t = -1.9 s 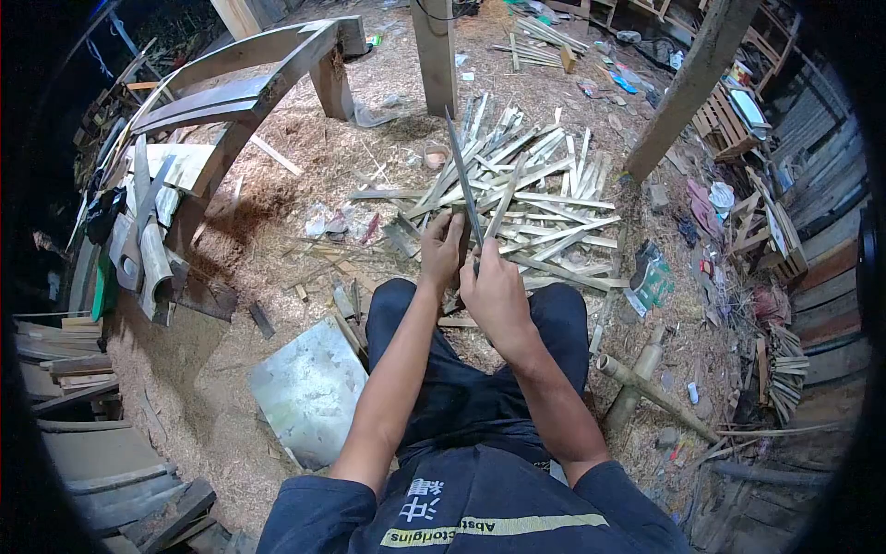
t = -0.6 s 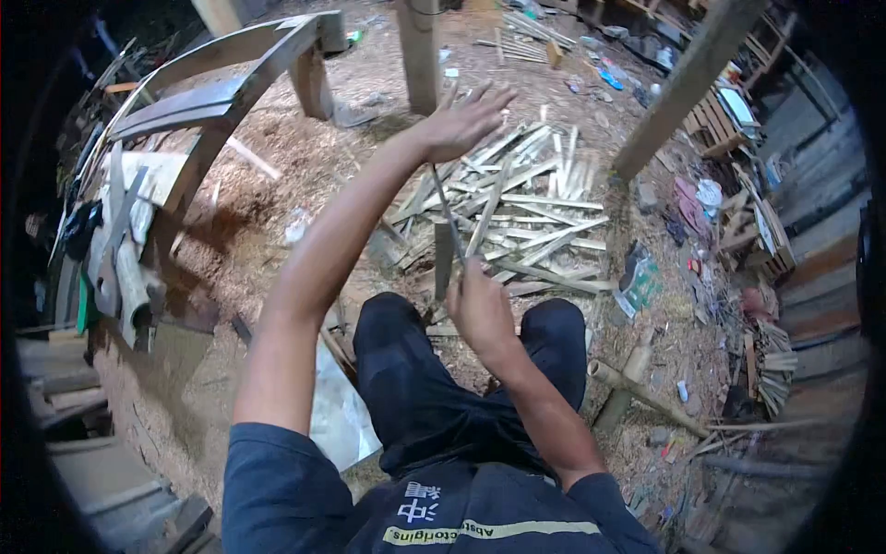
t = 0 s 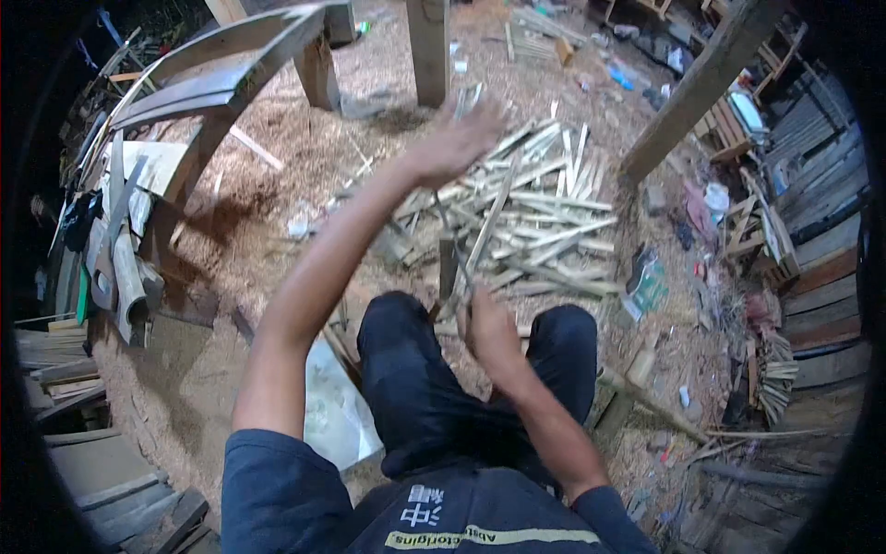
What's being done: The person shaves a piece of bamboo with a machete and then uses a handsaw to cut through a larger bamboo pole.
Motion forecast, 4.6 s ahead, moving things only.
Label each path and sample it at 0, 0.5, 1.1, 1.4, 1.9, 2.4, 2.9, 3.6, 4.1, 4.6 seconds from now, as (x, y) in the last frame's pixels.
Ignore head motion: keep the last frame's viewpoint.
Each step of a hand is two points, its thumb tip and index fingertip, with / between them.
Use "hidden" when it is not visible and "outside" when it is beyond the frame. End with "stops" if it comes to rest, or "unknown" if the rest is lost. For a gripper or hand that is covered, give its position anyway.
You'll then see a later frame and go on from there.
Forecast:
machete with black handle: (453, 242) (454, 246) (441, 218) (444, 206) (443, 218) (443, 240) (438, 245) (444, 280) (445, 282) (456, 290)
dark bamboo slat: (447, 267) (441, 249) (425, 235) (427, 234) (425, 225) (426, 251) (419, 237) (419, 241) (415, 216) (455, 212)
thin bamboo sliver: hidden hidden hidden hidden hidden (450, 156) (452, 156) (525, 176) (561, 234) (561, 234)
left hand: (498, 142)/(508, 107) (469, 159)/(474, 131) (412, 156)/(410, 162) (409, 149)/(406, 164) (403, 171)/(404, 186) (402, 195)/(423, 183) (417, 196)/(422, 189) (415, 203)/(415, 191) (433, 234)/(427, 222) (444, 248)/(443, 241)
right hand: (460, 310)/(473, 298) (453, 278)/(466, 271) (453, 261)/(463, 250) (464, 259)/(471, 254) (465, 263)/(472, 254) (444, 279)/(455, 269) (431, 276)/(434, 269) (442, 307)/(445, 307) (442, 309)/(446, 307) (452, 312)/(460, 307)

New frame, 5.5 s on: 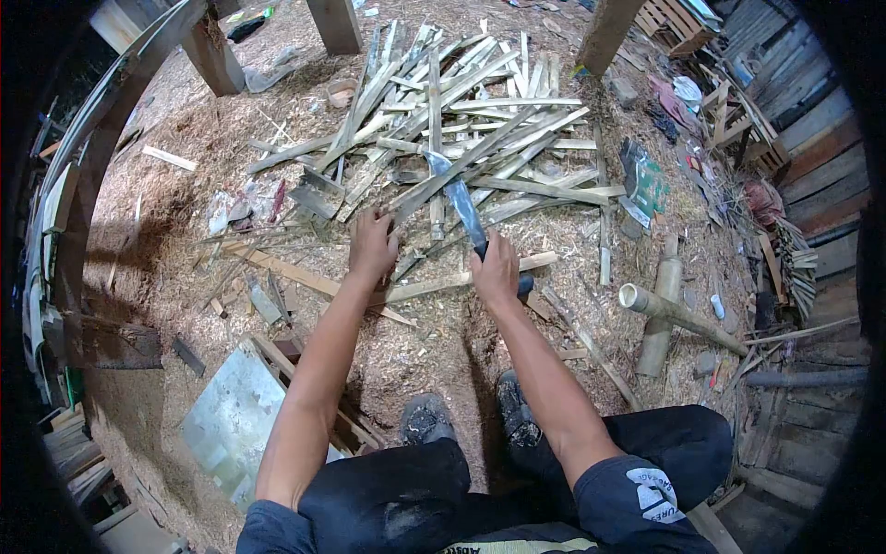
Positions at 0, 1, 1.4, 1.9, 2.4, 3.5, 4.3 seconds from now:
dark bamboo slat: (461, 163) (433, 173) stops
pale flat bamboo strip: (460, 280) (460, 280) (460, 280) (460, 280) (460, 280) (460, 280) (408, 289)
left hand: (391, 234)/(389, 219) (404, 278)/(405, 261) (365, 236)/(343, 167) unknown
right hand: (475, 256)/(492, 229) (464, 265)/(481, 224) (612, 207)/(630, 117) unknown

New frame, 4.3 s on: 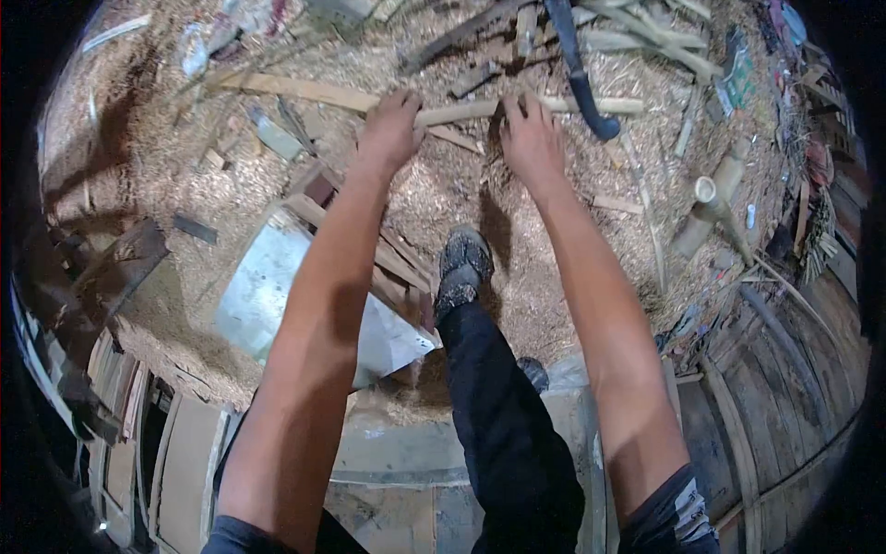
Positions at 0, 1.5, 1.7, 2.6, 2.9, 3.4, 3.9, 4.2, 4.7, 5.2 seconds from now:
pale flat bamboo strip: (478, 109) (134, 524) hidden hidden hidden hidden hidden hidden hidden hidden

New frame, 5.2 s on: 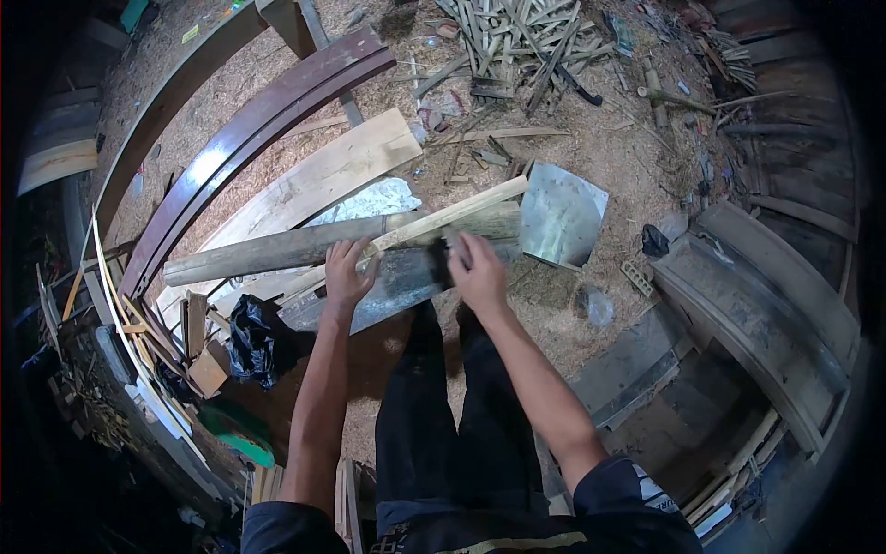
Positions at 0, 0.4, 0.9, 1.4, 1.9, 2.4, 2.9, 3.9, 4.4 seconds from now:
pale flat bamboo strip: (407, 233) (413, 231) (410, 235) (404, 234) (402, 234) (402, 233) (399, 233) (383, 235) (383, 235)
handsaw with brown handle: (438, 256) (567, 237) (538, 221) (526, 222) (522, 221) (522, 223) (550, 220) (506, 212) (444, 213)
left hand: (377, 257)/(367, 240) (389, 247)/(388, 228) (386, 247)/(386, 225) (386, 246)/(386, 225) (388, 245)/(390, 226) (390, 242)/(392, 223) (389, 243)/(392, 222) (374, 259)/(362, 214) (358, 256)/(331, 222)
right hand: (453, 255)/(465, 232) (563, 271)/(568, 265) (534, 259)/(547, 249) (526, 260)/(536, 248) (521, 259)/(532, 246) (525, 265)/(535, 250) (546, 249)/(556, 242) (507, 258)/(520, 247) (452, 261)/(463, 250)

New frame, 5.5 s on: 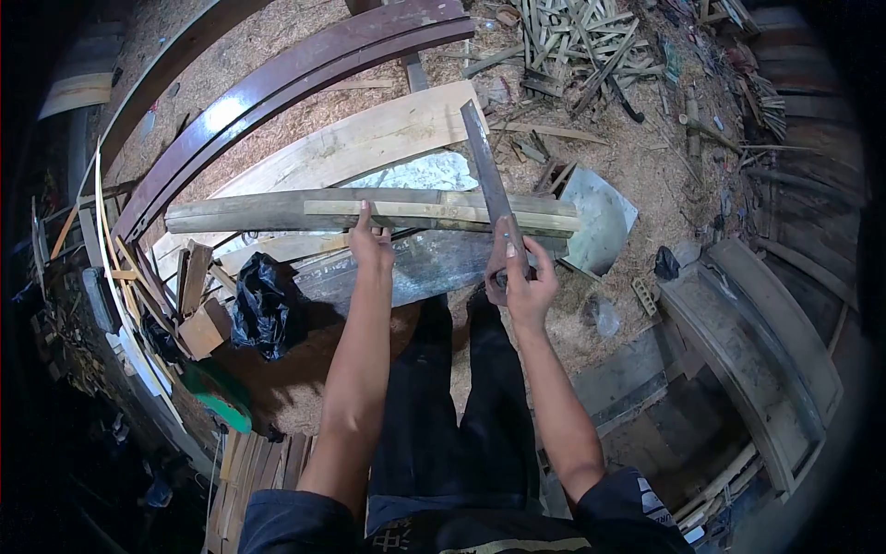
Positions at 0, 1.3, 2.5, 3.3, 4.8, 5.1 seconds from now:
pale flat bamboo strip: (443, 212) (466, 211) (429, 209) (435, 206) stops
handsaw with brown handle: (498, 208) (579, 209) (566, 249) (545, 246) (540, 244) (543, 231)
thick bamboo pole: (371, 209) (410, 126) (510, 217) stops
left hand: (364, 201)/(363, 201) (457, 172)/(438, 151) (470, 222)/(478, 200) (514, 230)/(532, 209) (536, 219)/(519, 193) (536, 219)/(519, 193)
right hand: (511, 252)/(521, 242) (588, 274)/(593, 259) (562, 302)/(571, 296) (535, 298)/(554, 284) (527, 299)/(547, 280) (533, 281)/(547, 266)

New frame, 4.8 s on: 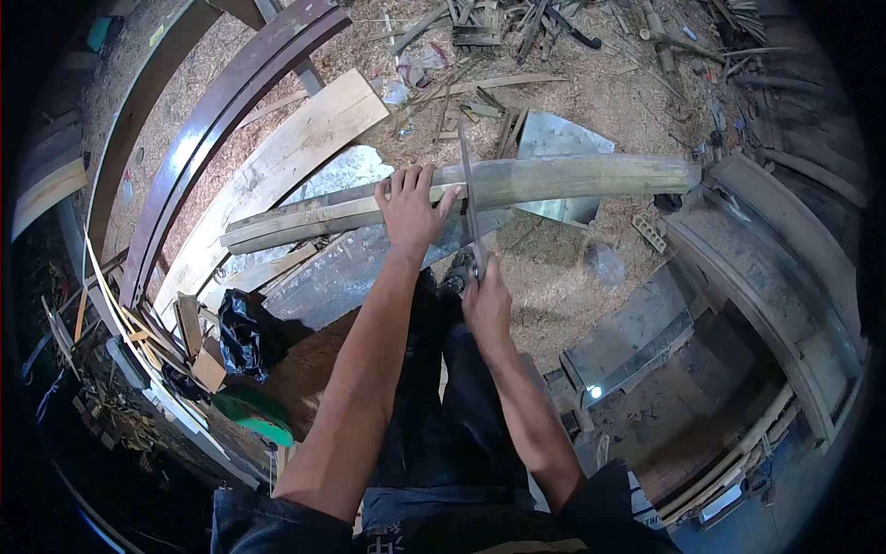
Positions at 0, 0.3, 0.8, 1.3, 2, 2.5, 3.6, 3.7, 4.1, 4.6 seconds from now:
pale flat bamboo strip: (345, 209) (346, 209) (344, 214) (326, 218) (260, 163) (276, 144) (304, 131) stops
handsaw with brown handle: (472, 215) (469, 201) (534, 198) (413, 174) (365, 91) (356, 75) (544, 235) (547, 228) (523, 218) (501, 220)
left hand: (455, 190)/(430, 168) (456, 190)/(430, 168) (412, 213)/(404, 179) (332, 228)/(332, 208) (282, 165)/(285, 146) (293, 144)/(295, 127) (448, 219)/(421, 173) (452, 213)/(422, 168) (455, 178)/(423, 163) (441, 166)/(421, 168)
right hand: (471, 279)/(490, 253) (469, 258)/(485, 238) (515, 261)/(529, 244) (444, 226)/(450, 195) (382, 143)/(395, 108) (368, 115)/(381, 86) (527, 300)/(540, 278) (528, 298)/(542, 275) (533, 287)/(544, 266) (519, 279)/(532, 256)

